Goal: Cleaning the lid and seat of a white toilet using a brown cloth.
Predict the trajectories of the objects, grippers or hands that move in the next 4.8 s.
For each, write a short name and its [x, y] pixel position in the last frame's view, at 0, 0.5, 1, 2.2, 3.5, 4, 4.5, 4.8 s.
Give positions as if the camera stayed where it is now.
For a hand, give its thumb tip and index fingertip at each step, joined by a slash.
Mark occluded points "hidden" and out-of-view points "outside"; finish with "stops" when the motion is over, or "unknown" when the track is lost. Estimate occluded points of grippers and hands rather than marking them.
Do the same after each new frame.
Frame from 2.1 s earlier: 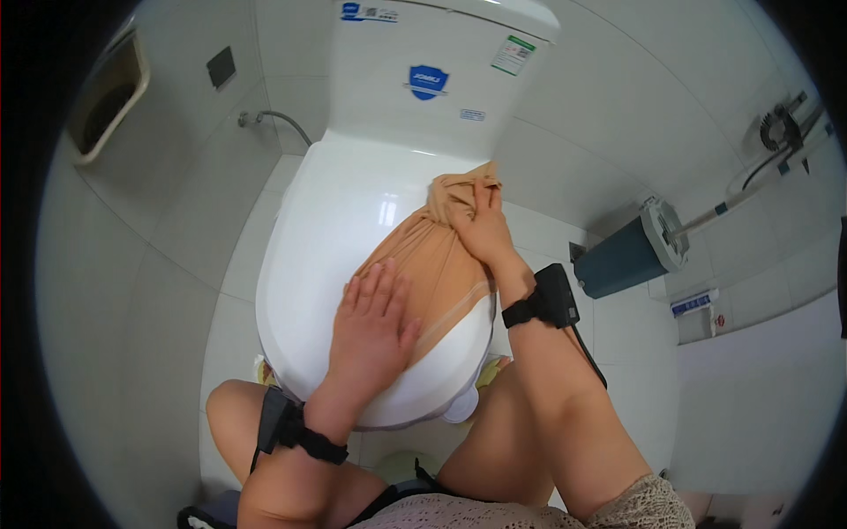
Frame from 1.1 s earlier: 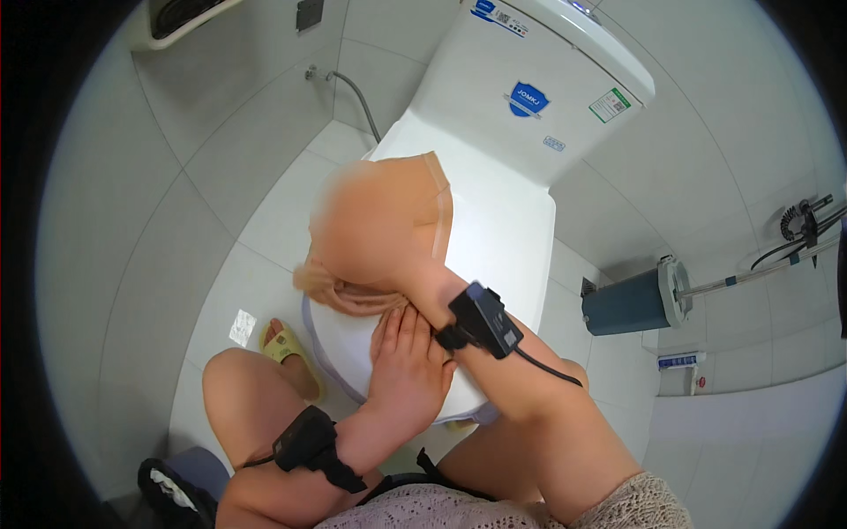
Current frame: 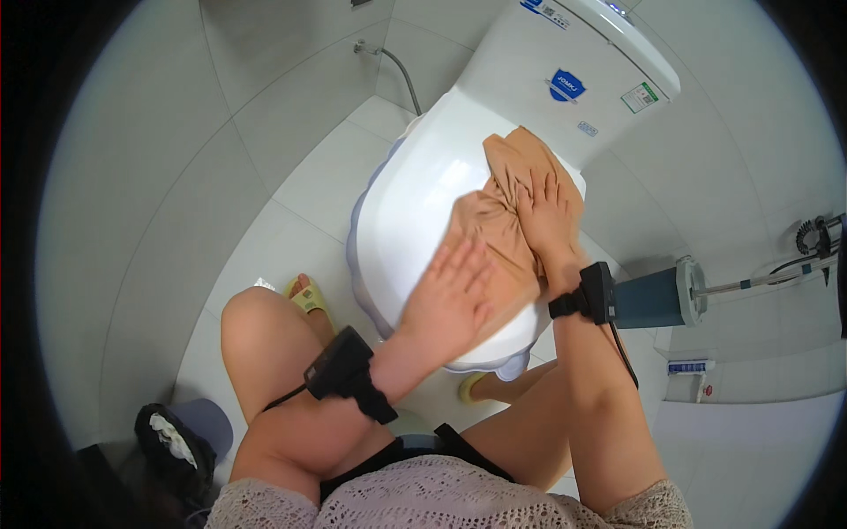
brown cloth: [510, 231] [442, 203] [471, 287] [536, 226] [441, 268] [416, 242] [459, 149] [503, 144]
left hand: [486, 304]/[489, 261] [396, 237]/[370, 199] [435, 352]/[430, 303] [455, 272]/[442, 220] [517, 321]/[513, 317] [530, 336]/[527, 327] [508, 291]/[516, 282] [505, 276]/[512, 274]
right hand: [516, 189]/[533, 169] [440, 192]/[448, 176] [479, 318]/[491, 287] [544, 200]/[568, 192] [421, 342]/[409, 300] [404, 283]/[384, 244] [451, 124]/[465, 109] [519, 125]/[531, 142]

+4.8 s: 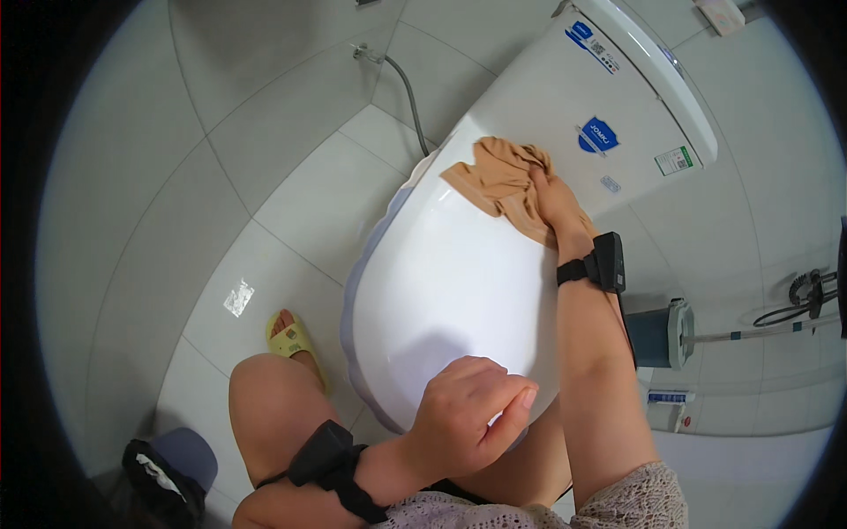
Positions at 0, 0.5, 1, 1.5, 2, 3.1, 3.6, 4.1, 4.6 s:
brown cloth: [512, 185] [564, 230] [544, 286] [492, 321] [531, 224] [420, 285] [458, 348] [526, 310] [470, 247]
left hand: [523, 393]/[530, 390] [537, 402]/[540, 404] [553, 416]/[549, 418] [549, 431]/[542, 428] [550, 436]/[546, 435] [547, 443]/[537, 447] [546, 473]/[531, 473] [525, 406]/[531, 377] [482, 366]/[465, 316]
right hand: [533, 167]/[541, 184] [586, 225]/[587, 222] [563, 288]/[574, 276] [486, 329]/[524, 295] [543, 200]/[569, 199] [373, 293]/[384, 238] [447, 399]/[446, 351] [511, 318]/[537, 272] [438, 250]/[471, 202]

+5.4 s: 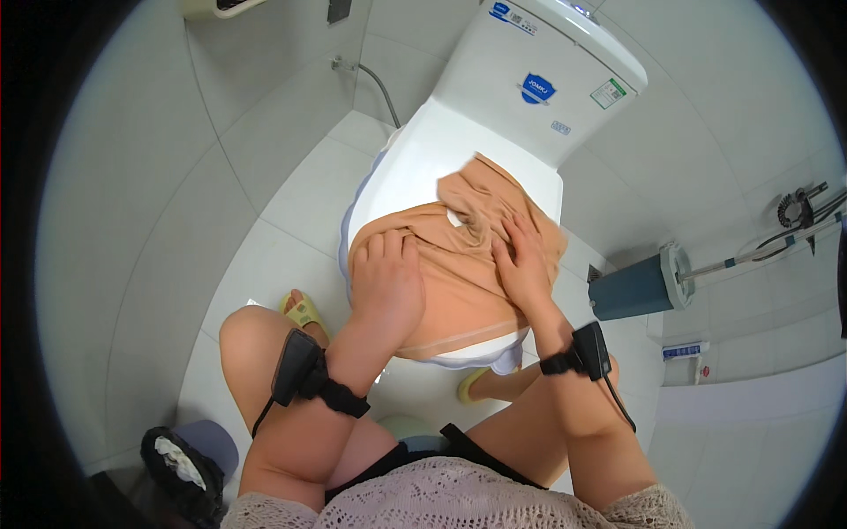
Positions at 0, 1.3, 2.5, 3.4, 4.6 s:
brown cloth: [461, 258] [444, 145] [518, 198] [454, 269] [493, 303]
left hand: [417, 268]/[411, 240] [459, 256]/[448, 222] [450, 251]/[439, 220] [371, 216]/[371, 214] [493, 332]/[514, 282]
right hand: [491, 242]/[499, 222] [417, 138]/[431, 114] [523, 217]/[545, 207] [361, 308]/[363, 279] [545, 247]/[538, 254]

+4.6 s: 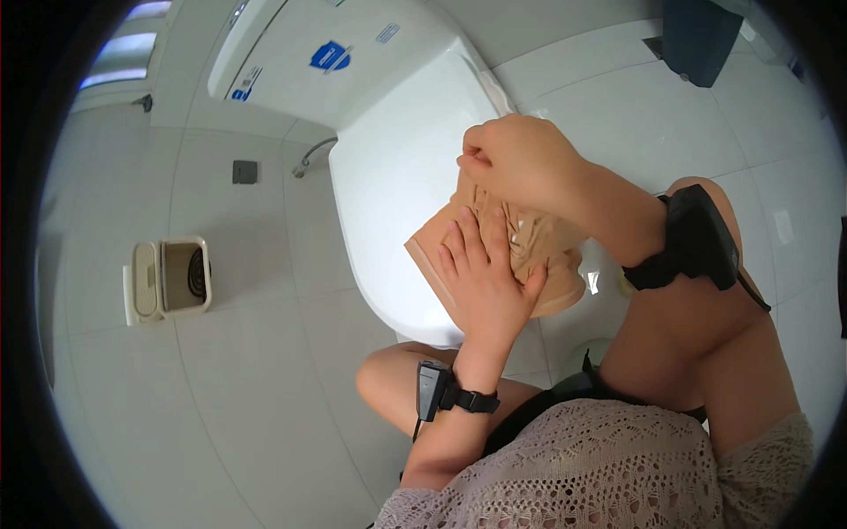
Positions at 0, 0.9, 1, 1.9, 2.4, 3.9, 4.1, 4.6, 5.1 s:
brown cloth: [500, 245] [392, 305] [392, 309] [462, 233] [498, 266] [447, 236] [414, 208] [377, 162] [408, 105]
left hand: [536, 262]/[497, 210] [378, 284]/[360, 274] [374, 278]/[359, 270] [498, 210]/[467, 169] [532, 289]/[532, 236] [374, 245]/[370, 235] [379, 248]/[382, 231] [391, 257]/[382, 239] [381, 268]/[378, 253]
right hand: [470, 159]/[485, 163] [495, 172]/[506, 167] [495, 172]/[505, 165] [501, 165]/[507, 153] [495, 170]/[503, 158] [444, 301]/[415, 265] [423, 257]/[388, 208] [360, 180]/[354, 151] [416, 100]/[416, 75]

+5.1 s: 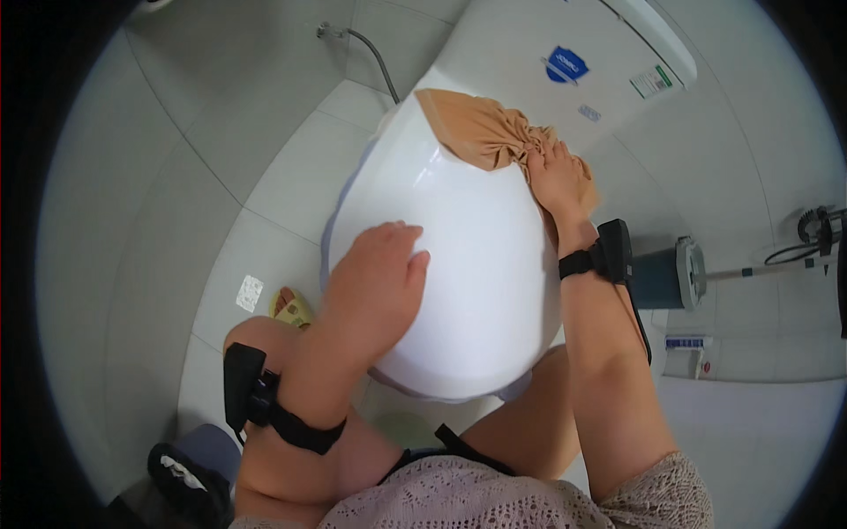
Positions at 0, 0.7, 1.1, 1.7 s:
brown cloth: [510, 139] [499, 256] [456, 286] [465, 156]
left hand: [422, 257]/[415, 231] [413, 250]/[409, 232] [402, 240]/[396, 224] [366, 246]/[362, 227]
right hand: [528, 151]/[540, 135] [483, 301]/[506, 261] [368, 348]/[373, 286] [496, 148]/[516, 127]

